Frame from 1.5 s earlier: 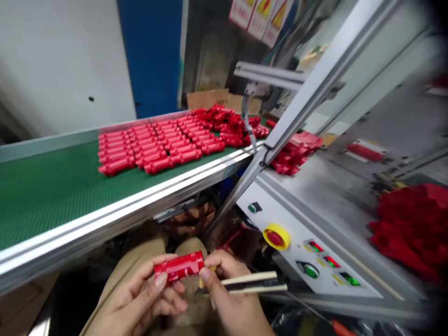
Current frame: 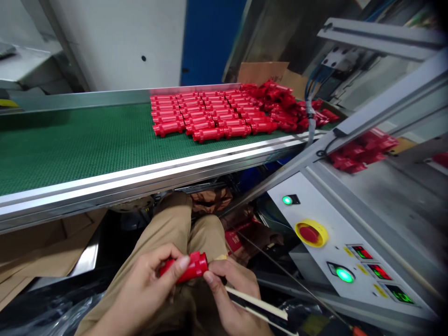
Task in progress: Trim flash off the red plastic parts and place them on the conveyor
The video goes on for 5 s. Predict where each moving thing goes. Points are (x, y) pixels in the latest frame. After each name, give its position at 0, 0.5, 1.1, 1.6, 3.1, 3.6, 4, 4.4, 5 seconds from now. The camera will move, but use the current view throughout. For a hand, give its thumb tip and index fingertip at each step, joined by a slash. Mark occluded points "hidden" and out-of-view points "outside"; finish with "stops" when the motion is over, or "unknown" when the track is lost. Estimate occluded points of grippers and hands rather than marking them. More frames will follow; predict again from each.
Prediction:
red plastic cylindrical part: (184, 268) (180, 284) (179, 269) (180, 282) (179, 268) (180, 270) (180, 269) (179, 273) (170, 292)
cream-handled utility knife: (255, 309) (258, 323) (237, 298) (244, 304) (222, 307) (232, 311) (240, 306) (244, 318) (235, 311)
left hand: (190, 255)/(183, 266) (184, 243)/(190, 249) (191, 274)/(197, 257) (182, 264)/(192, 263) (181, 271)/(176, 253) (174, 263)/(182, 252) (176, 263)/(183, 252) (179, 259)/(185, 254) (176, 252)/(184, 276)
right hand: (211, 272)/(207, 282) (208, 285)/(203, 294) (199, 276)/(196, 281) (210, 289)/(207, 275) (202, 288)/(199, 279) (199, 290)/(197, 276) (204, 290)/(202, 277) (223, 325)/(210, 307) (198, 307)/(190, 292)

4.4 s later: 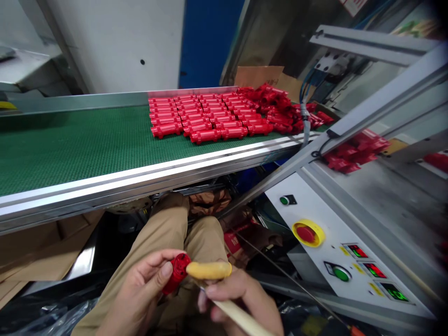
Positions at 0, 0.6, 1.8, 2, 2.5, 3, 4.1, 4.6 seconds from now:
red plastic cylindrical part: (176, 273) (167, 292) (166, 294) (172, 300) (258, 204) (274, 192) (143, 274) (158, 271)
cream-handled utility knife: (240, 315) (230, 308) (229, 318) (243, 270) (367, 301) (345, 288) (195, 265) (199, 264)
left hand: (176, 259)/(183, 254) (173, 252)/(181, 276) (175, 253)/(183, 278) (183, 258)/(189, 288) (269, 212)/(262, 207) (285, 199)/(275, 192) (136, 274)/(150, 257) (151, 269)/(162, 254)
right hand: (219, 323)/(207, 306) (194, 305)/(186, 291) (202, 307)/(196, 296) (210, 272)/(205, 265) (348, 279)/(339, 272) (349, 291)/(339, 270) (154, 264)/(170, 277) (161, 267)/(176, 280)

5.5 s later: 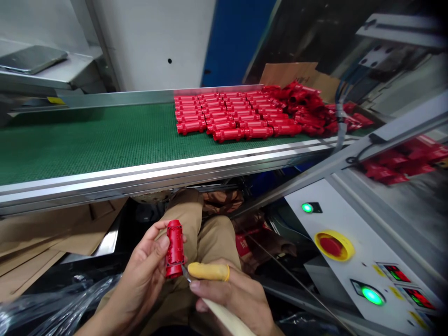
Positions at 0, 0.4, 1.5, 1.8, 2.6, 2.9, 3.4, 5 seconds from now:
cream-handled utility knife: (223, 314) (222, 310) (222, 315) (225, 312) (221, 313) (202, 316) (238, 312) (202, 308)
left hand: (174, 237)/(172, 224) (173, 237)/(171, 225) (173, 238)/(173, 227) (172, 239)/(172, 227) (172, 240)/(173, 227) (173, 238)/(175, 228) (169, 237)/(166, 224) (164, 242)/(155, 232)
right hand: (199, 311)/(193, 289) (200, 301)/(193, 294) (196, 309)/(188, 299) (198, 299)/(189, 294) (197, 311)/(188, 299) (192, 313)/(179, 302) (194, 334)/(187, 316) (196, 282)/(185, 274)

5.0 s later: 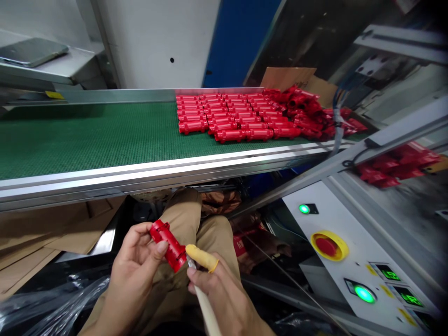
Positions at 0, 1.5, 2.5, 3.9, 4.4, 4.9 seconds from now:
red plastic cylindrical part: (169, 245) (172, 252) (181, 260) (185, 266) (186, 269) (186, 270)
cream-handled utility knife: (205, 305) (261, 297) (237, 295) (260, 299) (255, 294) (255, 291)
left hand: (167, 240)/(157, 230) (168, 245)/(160, 229) (176, 254)/(170, 243) (181, 258)/(176, 249) (182, 261)/(179, 252) (184, 263)/(178, 254)
right hand: (198, 280)/(188, 272) (211, 266)/(205, 264) (201, 270)/(196, 252) (208, 269)/(202, 260) (206, 263)/(199, 256) (206, 265)/(199, 262)

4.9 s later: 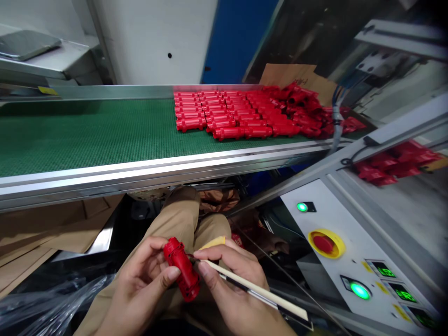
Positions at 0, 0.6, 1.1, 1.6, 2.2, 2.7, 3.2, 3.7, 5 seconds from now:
red plastic cylindrical part: (182, 269) (179, 266) (178, 263) (178, 265) (179, 264) (177, 262) (175, 262) (190, 262) (186, 268)
cream-handled utility knife: (252, 290) (227, 302) (210, 303) (251, 272) (227, 302) (208, 304) (265, 276) (234, 297) (230, 305)
left hand: (180, 262)/(175, 253) (177, 260)/(171, 252) (178, 258)/(172, 249) (174, 256)/(167, 246) (179, 259)/(171, 249) (177, 259)/(170, 248) (172, 254)/(163, 239) (173, 256)/(181, 248) (177, 261)/(177, 253)
right hand: (203, 264)/(196, 261) (198, 281)/(191, 267) (193, 282)/(186, 269) (217, 270)/(209, 262) (199, 284)/(192, 269) (196, 280)/(187, 270) (251, 279)/(238, 271) (202, 279)/(195, 266) (203, 281)/(196, 275)

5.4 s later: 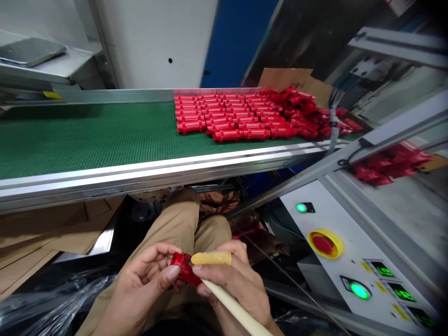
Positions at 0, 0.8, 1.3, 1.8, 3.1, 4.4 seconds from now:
red plastic cylindrical part: (189, 269) (195, 270) (189, 264) (175, 263) (180, 270) (170, 265)
cream-handled utility knife: (231, 303) (256, 269) (284, 271) (245, 266) (230, 300) (221, 303)
left hand: (180, 261)/(180, 254) (172, 256)/(178, 250) (166, 251)/(174, 244) (182, 271)/(177, 250) (186, 275)/(178, 251) (177, 270)/(171, 252)
right hand: (202, 291)/(193, 276) (231, 263)/(221, 256) (237, 251)/(231, 251) (204, 259)/(204, 269) (197, 286)/(191, 269) (199, 288)/(189, 272)

